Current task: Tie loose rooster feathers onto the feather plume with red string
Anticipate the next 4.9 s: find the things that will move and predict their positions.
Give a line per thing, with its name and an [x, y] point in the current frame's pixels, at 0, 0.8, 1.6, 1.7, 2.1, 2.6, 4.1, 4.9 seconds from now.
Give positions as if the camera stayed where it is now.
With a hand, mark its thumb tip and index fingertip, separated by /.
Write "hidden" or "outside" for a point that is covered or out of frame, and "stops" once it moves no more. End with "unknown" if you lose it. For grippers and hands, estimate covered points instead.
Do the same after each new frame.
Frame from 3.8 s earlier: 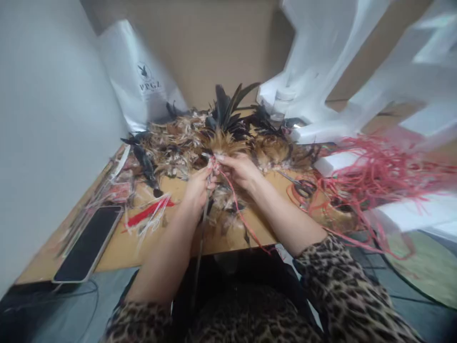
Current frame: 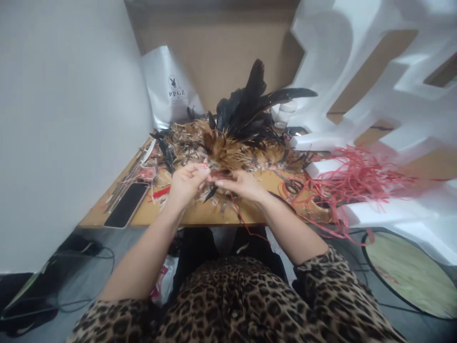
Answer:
black and brown feather plume on a stick: [227, 148] [212, 159] [220, 157] [221, 157] [221, 156] [214, 159] [210, 156] [210, 161]
length of red string: [239, 214] [226, 216] [225, 214] [226, 213] [230, 216] [244, 215] [244, 209] [245, 214]
tuft of brown rooster feathers: hidden hidden hidden hidden hidden hidden [235, 163] [217, 171]
left hand: [211, 170]/[208, 170] [204, 179]/[201, 178] [211, 185]/[209, 171] [213, 187]/[212, 172] [218, 177]/[217, 177] [215, 178]/[214, 181] [211, 179]/[209, 182] [212, 180]/[213, 182]
right hand: [218, 184]/[215, 180] [208, 185]/[208, 187] [210, 176]/[212, 179] [212, 175]/[214, 178] [218, 176]/[218, 177] [225, 181]/[224, 186] [230, 166]/[232, 166] [211, 177]/[214, 178]

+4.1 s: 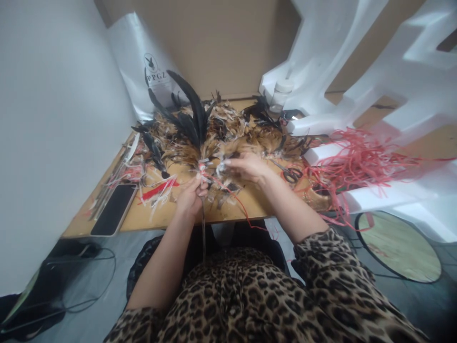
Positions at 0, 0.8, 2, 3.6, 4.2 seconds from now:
black and brown feather plume on a stick: [200, 150] [200, 155] [197, 154] [152, 146] [168, 152]
length of red string: [241, 205] [243, 212] [239, 213] [231, 145] [285, 196]
tuft of brown rooster feathers: [228, 156] [209, 167] hidden hidden hidden
left hand: [203, 176]/[201, 179] [204, 177]/[205, 179] [196, 176]/[198, 180] [130, 180]/[126, 169] [157, 181]/[156, 189]
right hand: [223, 160]/[226, 159] [203, 174]/[207, 174] [202, 177]/[210, 182] [215, 185]/[213, 184] [265, 190]/[257, 183]

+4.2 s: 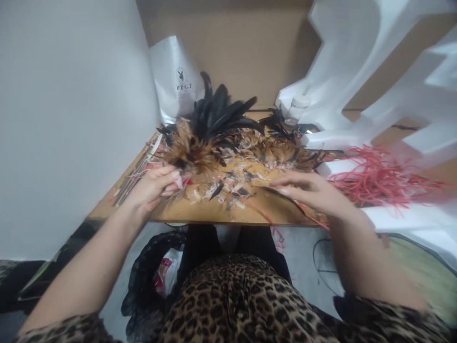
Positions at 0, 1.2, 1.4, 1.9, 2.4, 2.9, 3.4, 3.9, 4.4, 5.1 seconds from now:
black and brown feather plume on a stick: [193, 151] [219, 169] [217, 166] [218, 154] [231, 134] [228, 137] [229, 146] [233, 139] [230, 138] [221, 137]
length of red string: [296, 202] [235, 224] [235, 223] [236, 221] [242, 214] [246, 211] [243, 213] [244, 211] [245, 209] [264, 198]
left hand: [182, 174]/[179, 181] [213, 189]/[211, 193] [213, 185]/[212, 188] [214, 176]/[212, 168] [226, 160]/[224, 155] [226, 158]/[225, 160] [222, 167]/[221, 163] [230, 165]/[227, 163] [229, 163]/[229, 162] [218, 161]/[219, 163]
right hand: [277, 194]/[270, 187] [219, 191]/[224, 197] [217, 190]/[220, 196] [214, 176]/[213, 177] [226, 158]/[226, 160] [224, 161]/[226, 164] [224, 166]/[225, 170] [227, 164]/[226, 164] [226, 161]/[226, 164] [245, 164]/[244, 170]

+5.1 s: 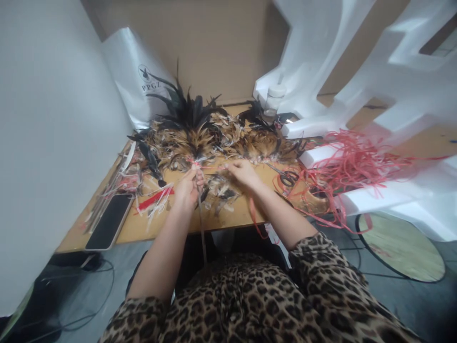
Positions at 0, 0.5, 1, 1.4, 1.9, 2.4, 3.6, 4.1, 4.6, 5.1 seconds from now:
black and brown feather plume on a stick: [196, 140] [195, 142] [194, 143] [194, 144] [196, 145] [196, 145] [200, 146] [208, 147] [213, 150] [212, 147]
length of red string: [251, 198] [240, 199] [241, 199] [240, 199] [242, 205] [241, 206] [238, 218] [238, 220] [225, 219] [228, 219]
tuft of brown rooster feathers: hidden [256, 145] [243, 144] [216, 158] [207, 164] [203, 164] hidden hidden hidden hidden
left hand: [197, 166]/[198, 169] [196, 169]/[197, 171] [197, 171]/[197, 172] [199, 172]/[199, 172] [202, 170]/[202, 173] [199, 168]/[200, 174] [200, 169]/[204, 172] [201, 178]/[204, 170] [200, 181]/[202, 170] [208, 176]/[206, 178]
right hand: [226, 165]/[227, 172] [252, 159]/[258, 159] [245, 152]/[251, 158] [212, 166]/[218, 167] [202, 173]/[206, 172] [199, 173]/[206, 174] [201, 175]/[205, 178] [202, 174]/[207, 177] [196, 171]/[200, 176] [209, 176]/[209, 178]

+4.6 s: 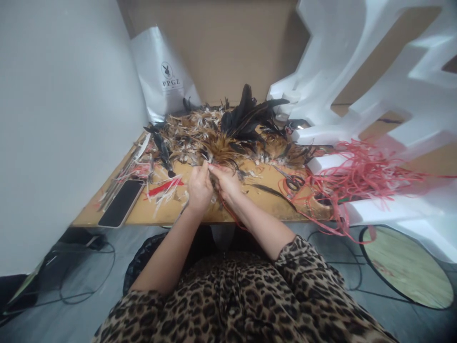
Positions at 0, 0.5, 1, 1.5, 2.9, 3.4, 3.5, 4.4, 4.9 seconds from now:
black and brown feather plume on a stick: [225, 146] [225, 142] [220, 145] [218, 145] [213, 142] [214, 143] [214, 143] [209, 144] [213, 146]
length of red string: [229, 212] [233, 212] [235, 212] [240, 212] [241, 199] [243, 208] [241, 207] [240, 212] [236, 213]
tuft of brown rooster feathers: hidden hidden hidden hidden [260, 145] [215, 160] [214, 161] hidden hidden
left hand: [210, 173]/[212, 163] [218, 170]/[216, 171] [219, 170]/[217, 175] [216, 171]/[215, 178] [215, 168]/[212, 172] [213, 174]/[212, 172] [212, 172]/[212, 172] [212, 170]/[213, 175] [215, 174]/[217, 177]
right hand: [208, 164]/[210, 169] [219, 169]/[219, 172] [216, 171]/[218, 172] [214, 172]/[219, 177] [264, 152]/[266, 153] [218, 164]/[220, 161] [218, 164]/[220, 161] [215, 172]/[213, 170] [214, 171]/[218, 174]

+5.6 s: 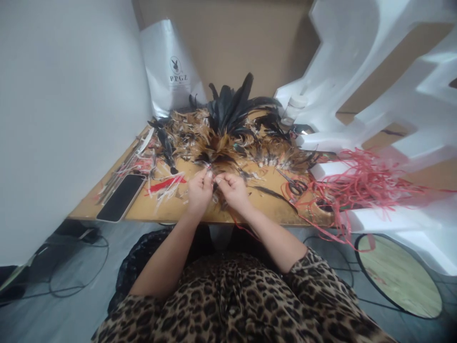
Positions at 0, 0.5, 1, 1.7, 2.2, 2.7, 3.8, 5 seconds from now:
black and brown feather plume on a stick: [218, 149] [217, 145] [230, 180] [211, 154] [195, 132] [213, 131] [224, 142] [223, 139]
length of red string: [233, 216] [234, 218] [257, 205] [252, 184] [258, 188] [233, 193] [237, 204] [240, 204]
left hand: [213, 175]/[214, 179] [209, 171]/[211, 171] [194, 181]/[201, 177] unknown
right hand: [215, 179]/[215, 185] [213, 175]/[208, 179] [215, 166]/[215, 167] [216, 155]/[218, 158] [257, 184]/[254, 182] [210, 159]/[209, 161] [216, 162]/[219, 163] [221, 159]/[224, 164]

